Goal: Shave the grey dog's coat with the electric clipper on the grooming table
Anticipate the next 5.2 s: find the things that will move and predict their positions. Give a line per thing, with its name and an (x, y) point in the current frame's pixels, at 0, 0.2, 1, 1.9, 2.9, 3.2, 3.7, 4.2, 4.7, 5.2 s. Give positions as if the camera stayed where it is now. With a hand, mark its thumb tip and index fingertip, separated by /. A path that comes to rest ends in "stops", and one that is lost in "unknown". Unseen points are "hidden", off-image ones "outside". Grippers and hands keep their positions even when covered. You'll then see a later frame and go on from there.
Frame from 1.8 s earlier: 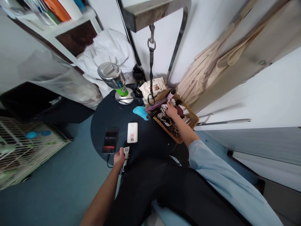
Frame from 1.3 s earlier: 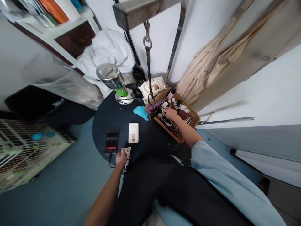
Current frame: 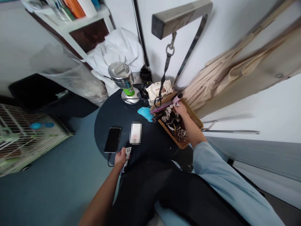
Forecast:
black and white electric clipper: (127, 159) (127, 158) (129, 157) (133, 154) (127, 159) (118, 206) outside outside outside outside
small clipper comb attachment: hidden hidden hidden hidden (142, 148) (144, 203) outside outside outside outside
left hand: (124, 147)/(129, 153) (125, 147)/(129, 152) (127, 147)/(131, 153) (131, 144)/(134, 151) (118, 149)/(130, 153) (108, 198)/(117, 188) outside outside outside outside

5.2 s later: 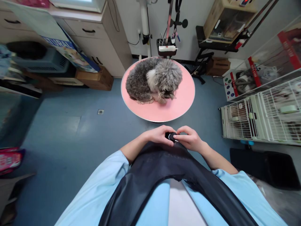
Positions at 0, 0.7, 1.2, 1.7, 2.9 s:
black and white electric clipper: (170, 136) (158, 115) (143, 107) (145, 108) (149, 117)
small clipper comb attachment: (175, 137) (160, 115) hidden hidden (147, 115)
left hand: (174, 146)/(177, 139) (160, 123)/(164, 120) (141, 113)/(149, 114) (157, 98)/(155, 113) (143, 120)/(156, 114)
right hand: (178, 139)/(172, 138) (163, 118)/(157, 115) (144, 111)/(140, 102) (157, 102)/(156, 105) (148, 116)/(144, 113)

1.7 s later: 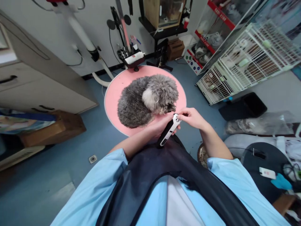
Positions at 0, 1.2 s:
black and white electric clipper: (168, 131) (175, 135)
left hand: (175, 116)/(177, 129) (172, 141)/(177, 128)
right hand: (176, 119)/(174, 122) (185, 138)/(180, 139)

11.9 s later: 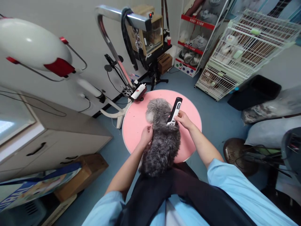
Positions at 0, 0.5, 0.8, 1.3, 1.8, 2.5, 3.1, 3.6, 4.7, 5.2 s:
black and white electric clipper: (175, 111) (184, 106) (181, 107) (175, 125) (174, 122) (175, 116) (179, 119) (179, 121) (181, 135) (184, 131)
left hand: (153, 124)/(152, 123) (173, 140)/(170, 129) (173, 142)/(170, 133) (174, 149)/(168, 138) (173, 149)/(166, 140) (172, 150)/(164, 140) (172, 151)/(164, 140) (172, 151)/(163, 139) (171, 158)/(162, 143) (158, 167)/(153, 159)
right hand: (173, 116)/(172, 113) (181, 109)/(183, 107) (176, 114)/(179, 108) (174, 129)/(174, 123) (173, 129)/(173, 121) (172, 122)/(175, 116) (174, 126)/(177, 120) (176, 128)/(177, 121) (177, 144)/(179, 137) (179, 137)/(183, 131)

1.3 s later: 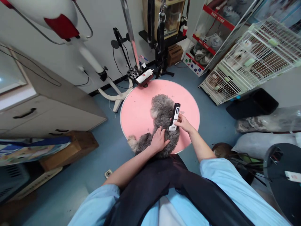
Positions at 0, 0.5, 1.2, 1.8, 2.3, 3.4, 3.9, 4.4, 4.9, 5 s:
black and white electric clipper: (175, 117) (174, 114) (176, 108) (180, 112) (179, 114) (178, 128) (182, 125) (184, 126) (183, 127) (182, 132)
left hand: (168, 140)/(165, 129) (167, 140)/(162, 130) (166, 141)/(160, 130) (166, 141)/(160, 130) (166, 141)/(159, 129) (164, 148)/(158, 132) (150, 154)/(146, 146) (145, 154)/(146, 151) (154, 137)/(158, 135) (162, 134)/(165, 133)
right hand: (173, 121)/(174, 115) (172, 120)/(174, 113) (172, 114)/(176, 108) (174, 118)/(177, 112) (175, 120)/(177, 114) (172, 135)/(175, 130) (176, 129)/(181, 125) (178, 130)/(182, 127) (178, 131)/(183, 127) (175, 137)/(180, 132)

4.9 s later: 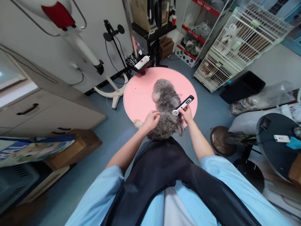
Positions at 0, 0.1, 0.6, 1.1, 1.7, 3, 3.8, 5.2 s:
black and white electric clipper: (183, 105) (182, 109) (183, 105) (185, 105) (183, 105) (175, 124) stops
left hand: (159, 115)/(161, 114) (165, 112)/(168, 112) (171, 107)/(167, 105) (173, 108)/(167, 105) (172, 108)/(167, 106) (171, 111)/(167, 105) (172, 115)/(169, 107) (168, 112)/(164, 106)
right hand: (179, 108)/(183, 105) (177, 114)/(180, 110) (178, 108)/(181, 105) (178, 109)/(183, 107) (178, 107)/(183, 105) (167, 128)/(172, 124) (168, 128)/(172, 125) (171, 130)/(172, 125)

